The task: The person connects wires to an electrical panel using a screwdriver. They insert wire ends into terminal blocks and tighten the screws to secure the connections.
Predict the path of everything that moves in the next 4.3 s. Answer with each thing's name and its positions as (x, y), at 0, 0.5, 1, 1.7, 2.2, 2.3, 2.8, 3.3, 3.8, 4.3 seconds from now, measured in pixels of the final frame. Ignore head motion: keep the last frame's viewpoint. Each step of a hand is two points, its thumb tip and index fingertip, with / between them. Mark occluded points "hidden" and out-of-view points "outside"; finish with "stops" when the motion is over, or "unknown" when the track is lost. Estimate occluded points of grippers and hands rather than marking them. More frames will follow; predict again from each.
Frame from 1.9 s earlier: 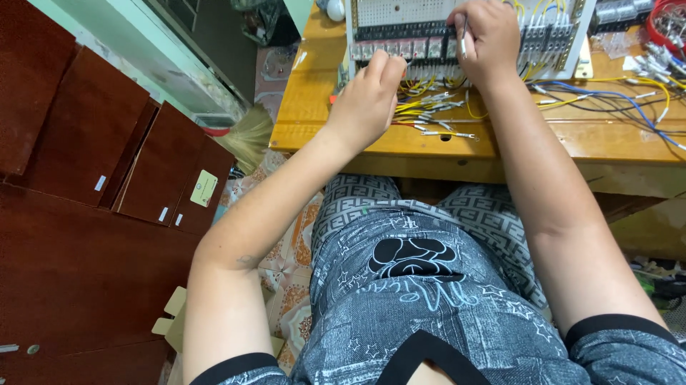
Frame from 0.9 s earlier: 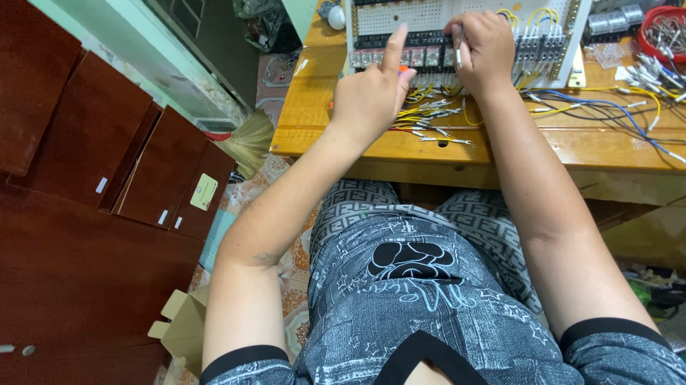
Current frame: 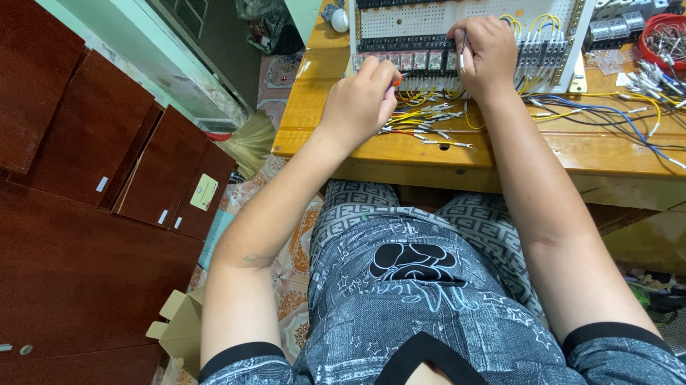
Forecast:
orange and blue screwdriver: (397, 81) hidden hidden (404, 79) (403, 81) (401, 84) (402, 76) (373, 133) (377, 205) (371, 186)
short dark wire with white end sleeves: (461, 61) (461, 53) (459, 58) (458, 59) (458, 57) (459, 60) (459, 58) (458, 63) (481, 91) (393, 195)
left hand: (392, 90)/(392, 82) (380, 84)/(389, 84) (396, 92)/(401, 86) (390, 98)/(413, 60) (389, 95)/(407, 70) (399, 92)/(398, 80) (409, 83)/(395, 78) (345, 136)/(357, 128) (387, 210)/(399, 215) (388, 185)/(391, 169)
right hand: (460, 31)/(451, 36) (463, 32)/(450, 37) (464, 35)/(452, 37) (463, 34)/(451, 37) (465, 38)/(453, 39) (465, 38)/(452, 40) (465, 38)/(453, 39) (464, 35)/(451, 38) (484, 61)/(471, 46) (401, 199)/(394, 193)

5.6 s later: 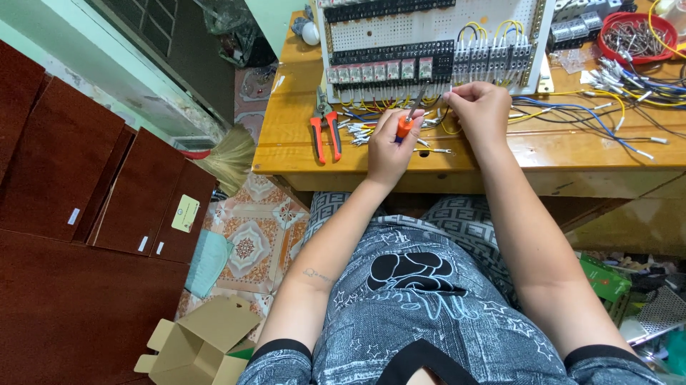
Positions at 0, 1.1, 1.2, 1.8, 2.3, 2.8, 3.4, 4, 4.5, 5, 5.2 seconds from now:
left hand: (422, 119)/(421, 114) (416, 121)/(418, 114) (416, 120)/(416, 118) (412, 122)/(402, 119) (412, 115)/(414, 119) stops

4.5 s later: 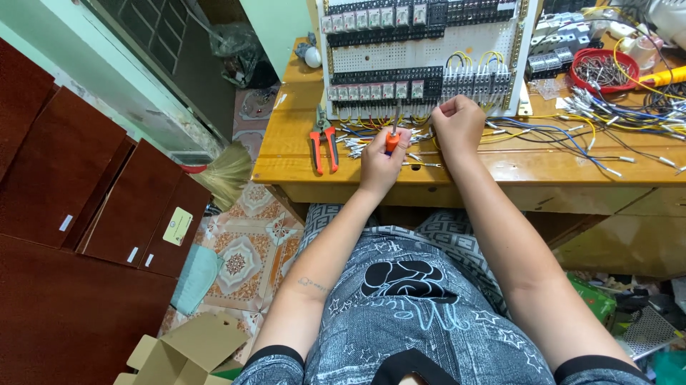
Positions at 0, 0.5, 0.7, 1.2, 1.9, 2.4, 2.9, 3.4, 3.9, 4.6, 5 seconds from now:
orange and blue screwdriver: (392, 140) (393, 139) (393, 139) (394, 140) (395, 140) (394, 140) (394, 141) (394, 140) (395, 129) (414, 82) (425, 85)
left hand: (406, 134)/(406, 137) (408, 134)/(407, 137) (408, 135)/(406, 137) (408, 136)/(407, 138) (408, 136)/(407, 139) (408, 136)/(407, 138) (408, 137)/(407, 138) (410, 135)/(407, 134) (394, 142)/(394, 123) (424, 85)/(421, 63) (428, 85)/(430, 71)

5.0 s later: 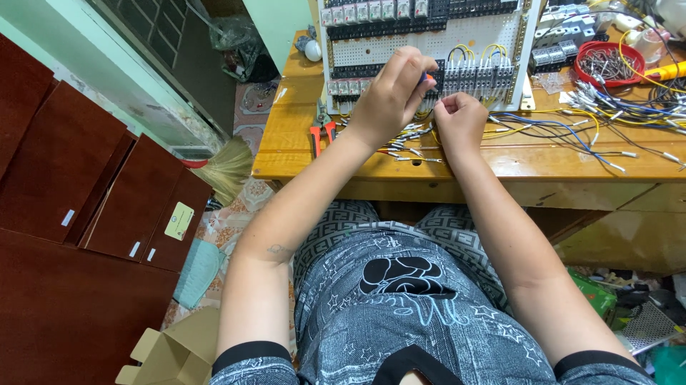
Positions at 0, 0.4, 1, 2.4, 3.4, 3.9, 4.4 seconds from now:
left hand: (430, 80)/(432, 66) (433, 78)/(436, 61) (434, 85)/(436, 68) (435, 105)/(445, 70) (441, 102)/(449, 70) (437, 104)/(452, 68) (453, 102)/(473, 65)
right hand: (439, 102)/(439, 107) (441, 103)/(438, 108) (440, 103)/(439, 109) (437, 101)/(437, 109) (442, 104)/(441, 113) (438, 98)/(437, 105) (451, 97)/(456, 111)

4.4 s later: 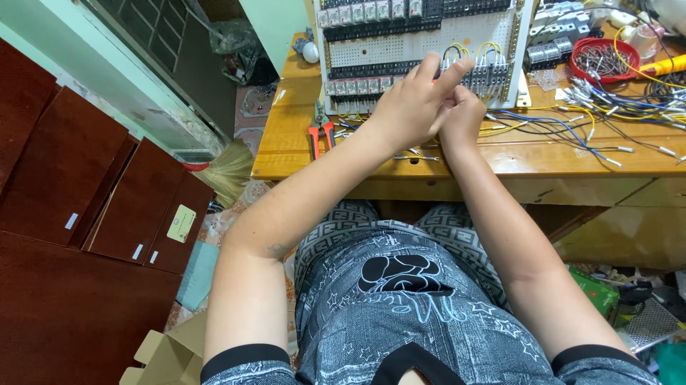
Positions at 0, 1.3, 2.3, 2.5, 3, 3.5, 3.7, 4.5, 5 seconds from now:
orange and blue screwdriver: hidden hidden (428, 58) (408, 70) (389, 93) (396, 94) (398, 93) (391, 100) (386, 104)
left hand: (450, 102)/(469, 65) (430, 101)/(436, 87) (433, 63)/(433, 54) (408, 71)/(406, 63) (388, 95)/(387, 88) (393, 98)/(394, 89) (395, 99)/(396, 89) (406, 97)/(401, 86) (388, 109)/(378, 104)
right hand: (449, 97)/(453, 111) (434, 108)/(439, 101) (420, 128)/(421, 130) (418, 123)/(416, 120) (415, 107)/(414, 116) stops

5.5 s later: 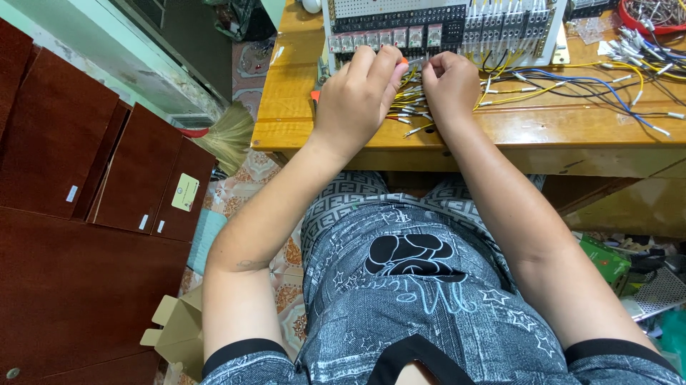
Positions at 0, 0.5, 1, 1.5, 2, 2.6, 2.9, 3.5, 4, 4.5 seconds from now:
orange and blue screwdriver: (403, 62) (402, 62) (409, 59) (411, 58) (411, 58) (414, 53) (416, 52) hidden hidden hidden
left hand: (404, 68)/(393, 61) (403, 68)/(393, 64) (410, 68)/(400, 62) (409, 67)/(402, 61) (409, 66)/(402, 61) (415, 60)/(404, 60) (415, 58)/(406, 55) (421, 64)/(432, 43) (419, 72)/(447, 42) (417, 61)/(428, 53)

